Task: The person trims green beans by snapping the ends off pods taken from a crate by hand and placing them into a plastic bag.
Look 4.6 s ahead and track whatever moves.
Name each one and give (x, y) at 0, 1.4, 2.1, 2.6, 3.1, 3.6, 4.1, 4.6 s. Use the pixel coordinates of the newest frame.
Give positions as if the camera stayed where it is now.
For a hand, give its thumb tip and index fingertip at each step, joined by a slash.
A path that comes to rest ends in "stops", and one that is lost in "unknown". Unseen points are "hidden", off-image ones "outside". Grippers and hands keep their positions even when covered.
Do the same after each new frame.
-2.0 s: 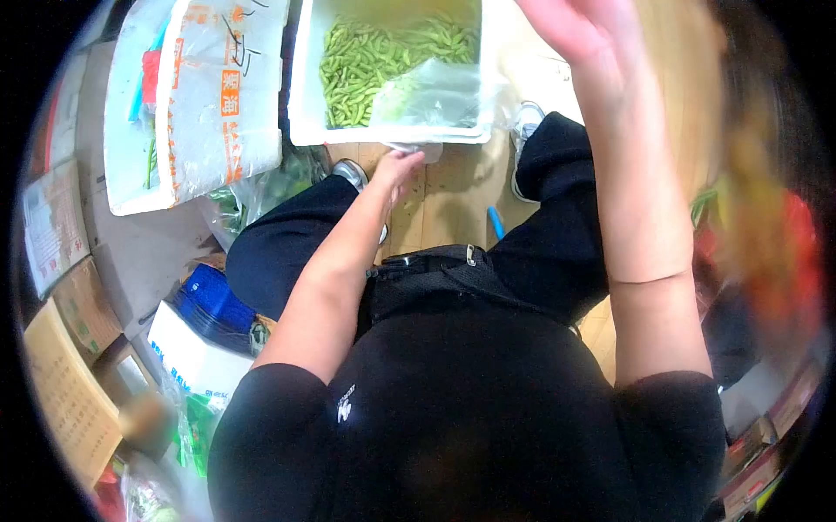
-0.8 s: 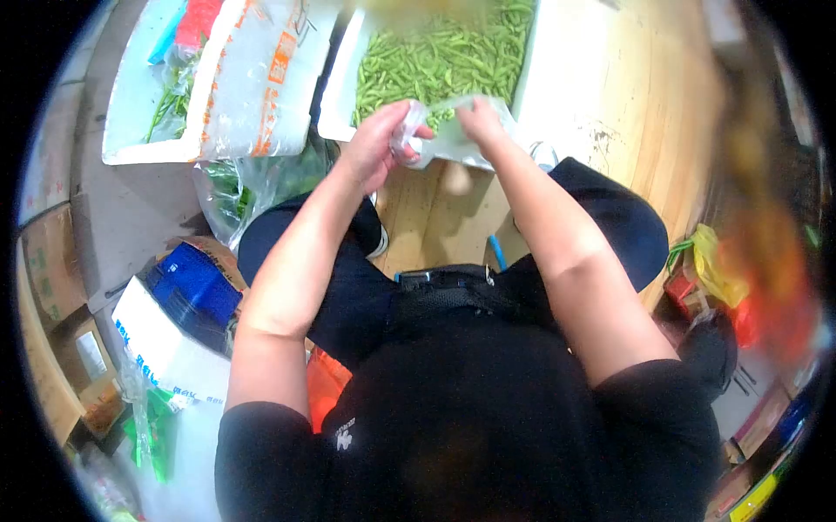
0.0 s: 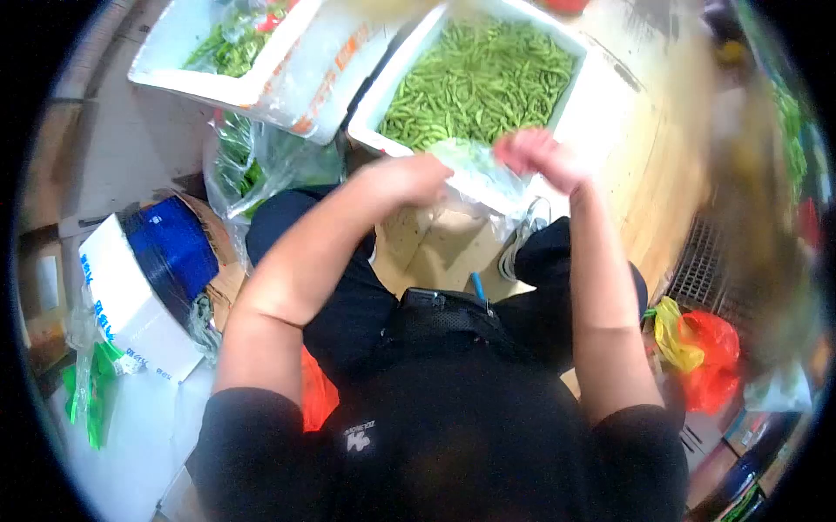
green bean pod: hidden (436, 89) (472, 154) (493, 112) (495, 78) (458, 57) (499, 74) (504, 84)
left hand: (441, 193)/(441, 182) (408, 95)/(418, 70) (467, 158)/(461, 163) (486, 106)/(485, 114) (484, 68)/(489, 81) (448, 50)/(456, 53) (496, 77)/(492, 71) (500, 95)/(500, 83)
right hand: (517, 139)/(503, 143) (452, 99)/(447, 89) (482, 167)/(483, 166) (513, 118)/(510, 123) (511, 105)/(512, 102) (517, 86)/(505, 69) (508, 79)/(502, 80) (519, 82)/(516, 85)

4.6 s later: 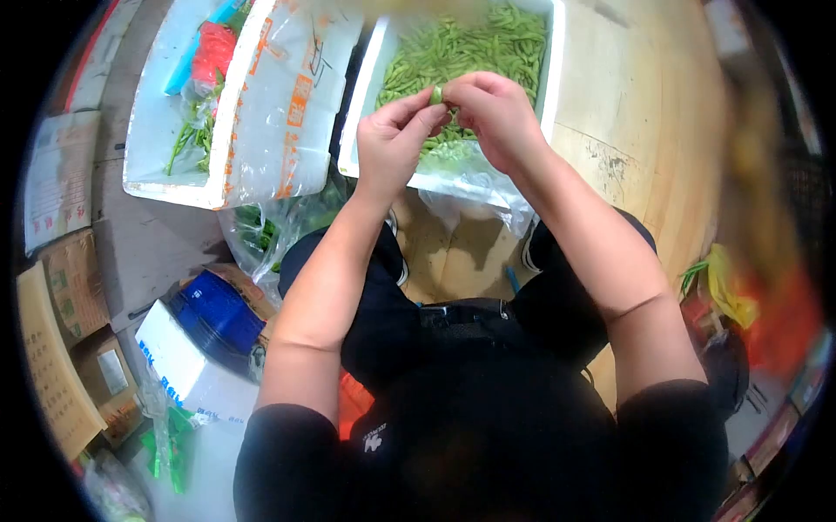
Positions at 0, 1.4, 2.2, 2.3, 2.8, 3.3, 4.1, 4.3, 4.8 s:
green bean pod: (436, 97) (432, 87) (485, 79) (496, 79) (509, 81) (506, 97) (224, 136) (161, 127) hidden
left hand: (437, 110)/(436, 94) (418, 96)/(434, 94) (283, 122)/(268, 98) (406, 118)/(393, 89) (493, 85)/(497, 75) (463, 92)/(501, 92) (196, 109)/(205, 105) (164, 111)/(172, 111) outside
right hand: (449, 89)/(449, 92) (441, 96)/(445, 84) (493, 94)/(489, 86) (511, 91)/(503, 84) (562, 87)/(546, 75) (512, 180)/(512, 170) (496, 132)/(494, 123) (495, 132)/(494, 125) (517, 109)/(505, 103)

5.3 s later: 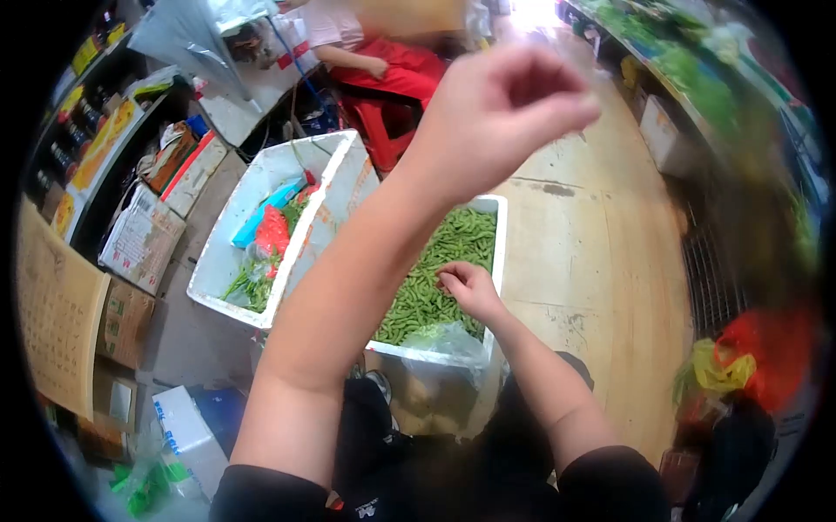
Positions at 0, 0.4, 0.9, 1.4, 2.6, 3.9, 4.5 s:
left hand: (589, 111)/(583, 92) (419, 325)/(418, 322) (458, 378)/(463, 373) (455, 356)/(455, 347) (436, 363)/(429, 356) (385, 380)/(388, 365) (346, 353)/(320, 295)
right hand: (444, 274)/(440, 273) (477, 252)/(469, 255) (473, 367)/(474, 363) (473, 367)/(458, 356) (454, 356)/(450, 349) (467, 349)/(461, 321) (416, 348)/(388, 291)

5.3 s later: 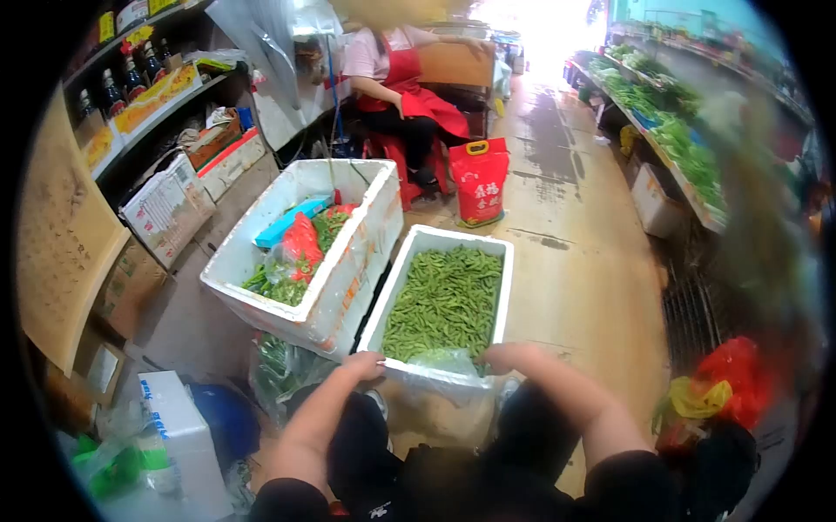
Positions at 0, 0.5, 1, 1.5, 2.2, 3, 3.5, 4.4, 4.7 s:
left hand: (380, 373)/(381, 363) (400, 347)/(398, 347) (408, 343)/(411, 339) (418, 346)/(420, 340) (443, 315)/(445, 314) (447, 310)/(448, 315) (440, 294)/(445, 299) (450, 305)/(452, 303) (448, 305)/(451, 305)
right hand: (490, 374)/(478, 364) (479, 356)/(469, 347) (484, 327)/(474, 316) (478, 328)/(466, 320) (457, 309)/(451, 300) (457, 309)/(457, 311) (451, 295)/(450, 297) stops

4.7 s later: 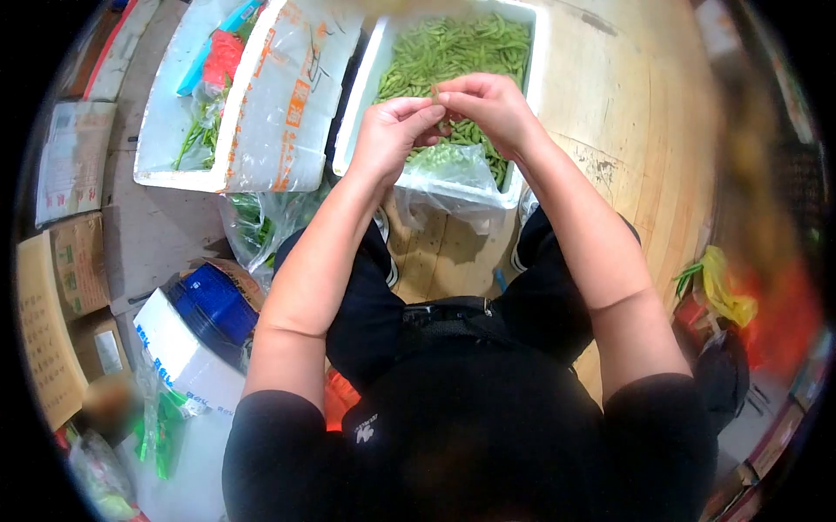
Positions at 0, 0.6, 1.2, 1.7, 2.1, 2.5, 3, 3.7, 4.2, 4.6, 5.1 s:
green bean pod: (436, 95) (441, 108) (436, 100) (420, 97) (434, 99) (435, 99) (423, 97) (428, 108) (198, 75) hidden hidden
small pale shelled bean: hidden hidden hidden hidden hidden hidden hidden hidden (524, 90) (564, 55) (544, 72)
left hand: (441, 109)/(446, 107) (435, 103)/(444, 104) (424, 96)/(438, 97) (398, 85)/(414, 83) (428, 99)/(431, 92) (431, 105)/(432, 88) (421, 107)/(412, 90) (430, 126)/(422, 101) (213, 79)/(191, 71) (220, 97)/(215, 88) (523, 72)/(548, 59)
right hand: (442, 98)/(436, 93) (450, 96)/(440, 92) (453, 91)/(440, 86) (447, 98)/(438, 90) (440, 105)/(442, 90) (454, 88)/(447, 81) (436, 119)/(431, 108) (435, 113)/(436, 111) (529, 70)/(515, 68) (614, 49)/(561, 27) (592, 41)/(528, 29)

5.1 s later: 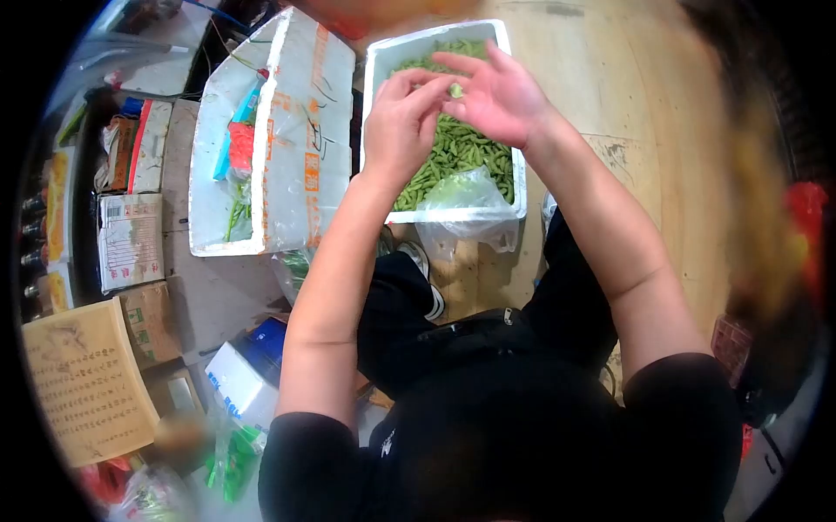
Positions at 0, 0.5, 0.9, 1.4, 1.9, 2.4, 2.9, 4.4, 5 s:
small pale shelled bean: (456, 91) (411, 112) (406, 147) (393, 140) (401, 145) (409, 151) hidden hidden hidden
left hand: (436, 100)/(448, 81) (416, 119)/(413, 112) (410, 153)/(408, 146) (389, 146)/(394, 139) (390, 144)/(408, 144) (400, 149)/(413, 150) (443, 221)/(440, 228) (440, 209)/(440, 210) (422, 194)/(423, 194)
right hand: (487, 43)/(433, 61) (429, 103)/(416, 105) (410, 144)/(407, 141) (405, 146)/(401, 134) (427, 133)/(426, 124) (414, 151)/(412, 142) (474, 89)/(470, 92) (471, 178)/(479, 162) (436, 203)/(449, 185)

